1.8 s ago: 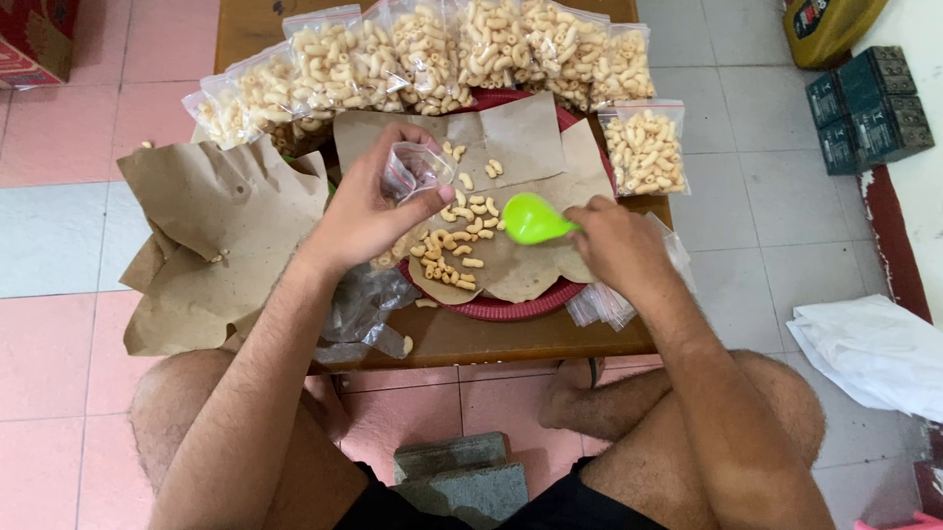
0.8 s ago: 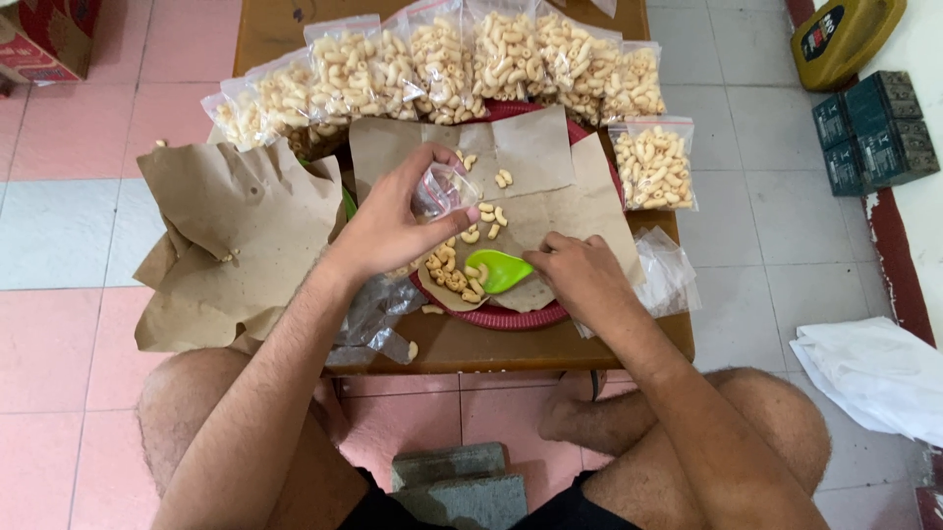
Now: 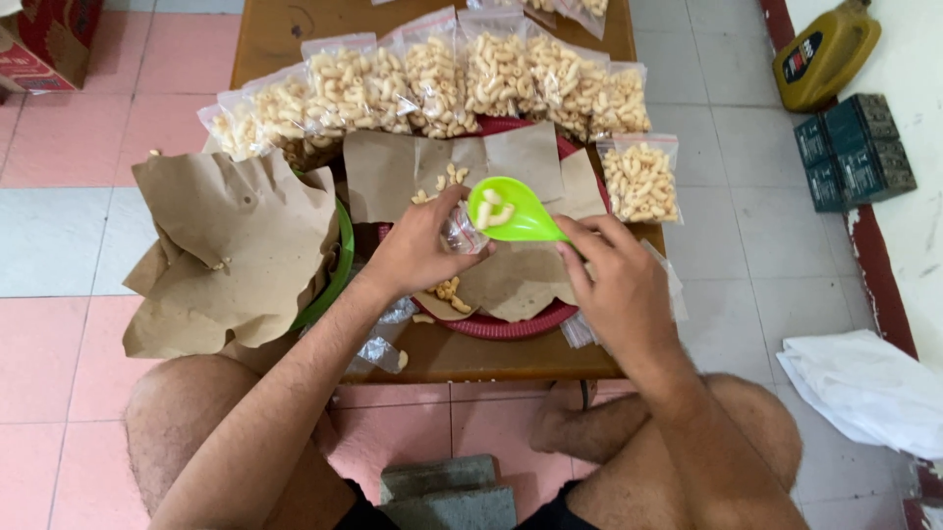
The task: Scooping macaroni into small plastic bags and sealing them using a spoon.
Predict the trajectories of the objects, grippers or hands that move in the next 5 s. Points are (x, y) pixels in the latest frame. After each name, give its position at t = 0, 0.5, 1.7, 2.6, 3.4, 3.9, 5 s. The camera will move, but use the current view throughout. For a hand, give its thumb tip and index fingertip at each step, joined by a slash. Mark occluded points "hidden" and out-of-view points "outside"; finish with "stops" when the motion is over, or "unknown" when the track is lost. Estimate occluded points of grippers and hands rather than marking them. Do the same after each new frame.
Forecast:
green plastic spoon: (536, 219) (546, 200) (507, 260) (559, 182) (489, 246) (518, 284) (490, 282)
small clear zip bag: (463, 231) (469, 227) (423, 191) (457, 230) (414, 211) (412, 214) (424, 219)
left hand: (490, 254)/(479, 205) (501, 262)/(495, 198) (462, 195)/(450, 155) (490, 243)/(492, 196) (434, 197)/(448, 155) (435, 198)/(449, 155) (447, 206)/(460, 164)
right hand: (562, 250)/(552, 225) (581, 227)/(571, 199) (540, 271)/(522, 250) (600, 214)/(590, 185) (538, 264)/(506, 239) (545, 280)/(527, 265) (515, 282)/(498, 267)

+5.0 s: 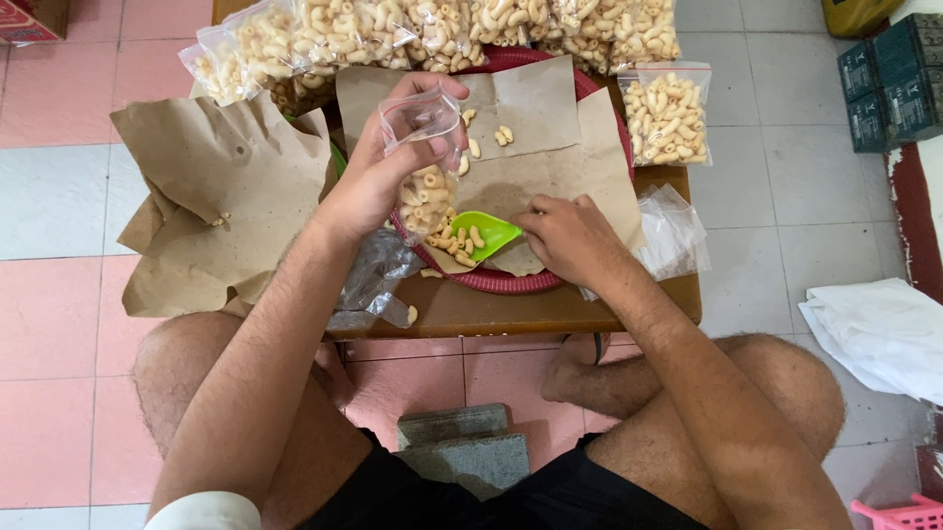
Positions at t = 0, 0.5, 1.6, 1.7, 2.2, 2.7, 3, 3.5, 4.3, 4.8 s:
green plastic spoon: (500, 234) (521, 223) (562, 139) (585, 140) (572, 232) (525, 198) stops
small clear zip bag: (424, 163) (429, 165) (470, 182) (467, 180) (441, 187) (474, 193) (487, 170) (496, 132) (511, 124) (489, 162)
left hand: (448, 147)/(462, 99) (462, 159)/(471, 110) (494, 196)/(500, 145) (491, 191)/(501, 143) (422, 158)/(495, 99) (492, 172)/(512, 104) (476, 137)/(487, 111) (481, 167)/(463, 109) (468, 211)/(480, 167) (460, 121)/(462, 109)
right hand: (527, 234)/(508, 218) (553, 228)/(536, 212) (610, 170)/(600, 138) (624, 171)/(618, 140) (608, 240)/(601, 229) (469, 223)/(481, 166) (479, 198)/(495, 136) (490, 185)/(513, 122) (505, 155)/(523, 122) (476, 197)/(497, 147)

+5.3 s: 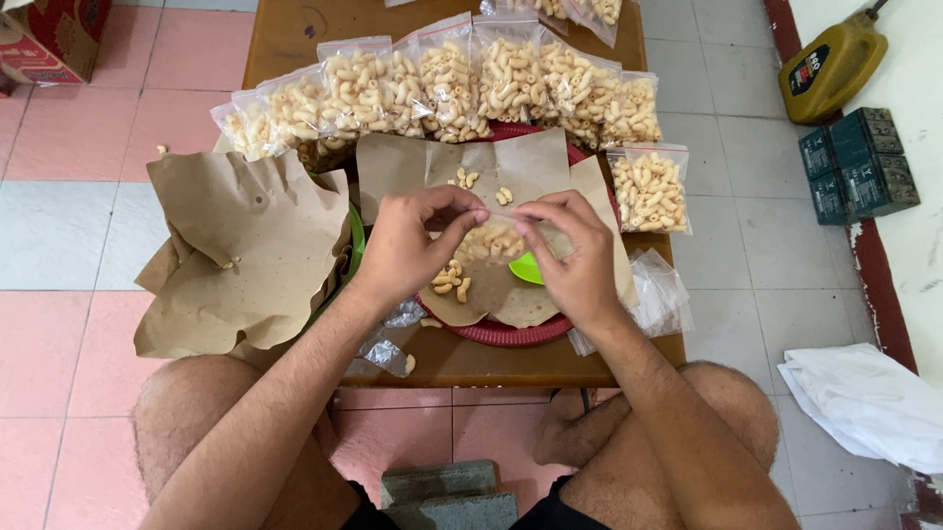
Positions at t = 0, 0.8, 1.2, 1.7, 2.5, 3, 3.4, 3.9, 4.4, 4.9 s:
small clear zip bag: (492, 238) (500, 251) (502, 251) (500, 252) (498, 243) (501, 244) (489, 239) (480, 237) (491, 227) (496, 204)
left hand: (480, 215)/(485, 210) (495, 233)/(498, 225) (494, 237)/(498, 228) (493, 235)/(499, 228) (485, 224)/(488, 220) (486, 231)/(490, 228) (475, 213)/(479, 215) (469, 212)/(469, 205) (463, 195)/(469, 191) (482, 249)/(458, 215)
right hand: (519, 224)/(514, 213) (508, 232)/(507, 228) (511, 231)/(510, 232) (510, 232)/(508, 232) (514, 229)/(511, 226) (519, 228)/(519, 225) (524, 223)/(526, 219) (525, 218)/(521, 217) (494, 256)/(511, 197) (498, 240)/(508, 202)

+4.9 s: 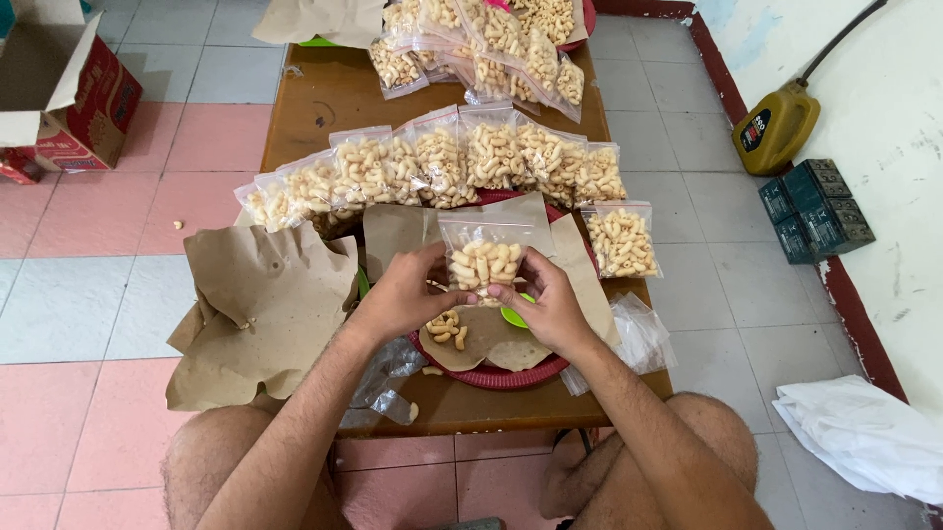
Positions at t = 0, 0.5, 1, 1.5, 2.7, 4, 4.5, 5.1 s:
small clear zip bag: (485, 259) (500, 238) (494, 241) (489, 248) (633, 124) (596, 167) stops
left hand: (475, 297)/(454, 270) (482, 290)/(468, 249) (486, 266)/(473, 236) (484, 270)/(475, 242) (449, 248)/(424, 242) (445, 273)/(423, 260) (466, 329)/(451, 298) (463, 341)/(453, 309)
right hand: (489, 290)/(496, 257) (495, 285)/(509, 249) (490, 286)/(504, 241) (503, 274)/(508, 240) (650, 137)/(672, 122) (616, 194)/(615, 174) (641, 307)/(635, 290) (612, 380)/(605, 365)

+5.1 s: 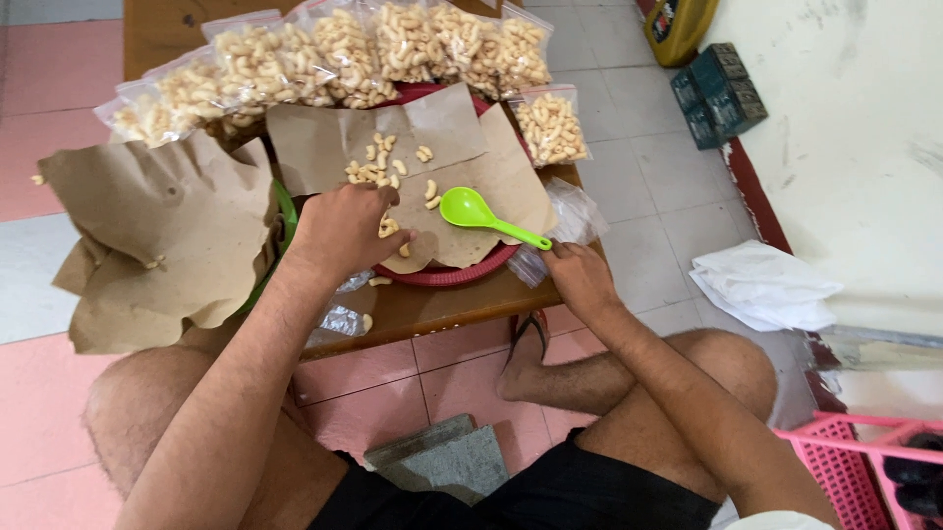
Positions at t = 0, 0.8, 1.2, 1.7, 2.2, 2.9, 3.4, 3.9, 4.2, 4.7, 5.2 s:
green plastic spoon: (492, 221) (492, 221) (492, 221) (492, 221) (492, 221) (492, 221) (492, 221) (492, 221) (478, 208) (463, 177) (432, 163)
small clear zip bag: hidden (569, 225) (567, 209) (412, 180) (411, 180) (388, 209) (383, 223) (363, 165) (373, 179) (373, 192) (366, 200)
left hand: (406, 237)/(389, 207) (383, 228)/(368, 198) (424, 225)/(434, 179) (409, 174)/(411, 168) (412, 175)/(408, 163) (414, 241)/(420, 214) (407, 258)/(414, 228) (395, 188)/(391, 148) (389, 204)/(379, 152) (378, 222)/(363, 173) (383, 222)/(355, 168)
right hand: (555, 266)/(547, 254) (590, 251)/(582, 229) (573, 187)/(559, 178) (430, 182)/(430, 155) (426, 192)/(425, 186) (426, 218)/(431, 221) (410, 241)/(412, 244) (499, 209)/(482, 176) (495, 234)/(488, 211) (491, 197)/(479, 181) (465, 189)/(441, 169)

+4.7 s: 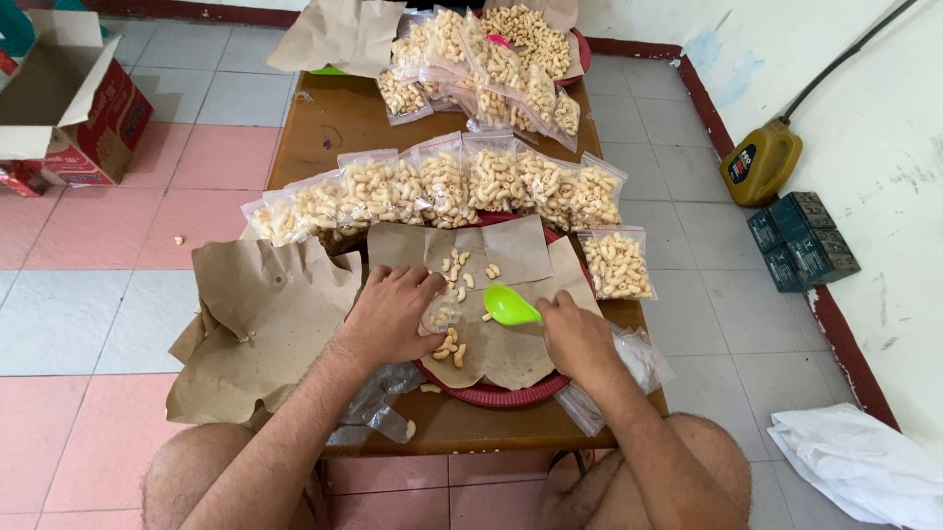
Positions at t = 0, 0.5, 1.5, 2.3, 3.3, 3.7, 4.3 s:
green plastic spoon: (526, 311) (499, 310) (491, 330) (490, 336) (485, 334) (488, 322) (526, 265)
small clear zip bag: (442, 311) (435, 316) (454, 339) (474, 345) (471, 344) (455, 327) (419, 275)
left hand: (441, 338)/(437, 292) (446, 337)/(431, 286) (457, 376)/(475, 292) (477, 355)/(484, 310) (467, 360)/(480, 299) (455, 351)/(465, 277) (443, 298)/(434, 260)
right hand: (551, 328)/(541, 310) (526, 326)/(506, 304) (506, 346)/(506, 327) (498, 340)/(499, 332) (500, 344)/(504, 325) (516, 318)/(495, 313) (574, 289)/(558, 269)

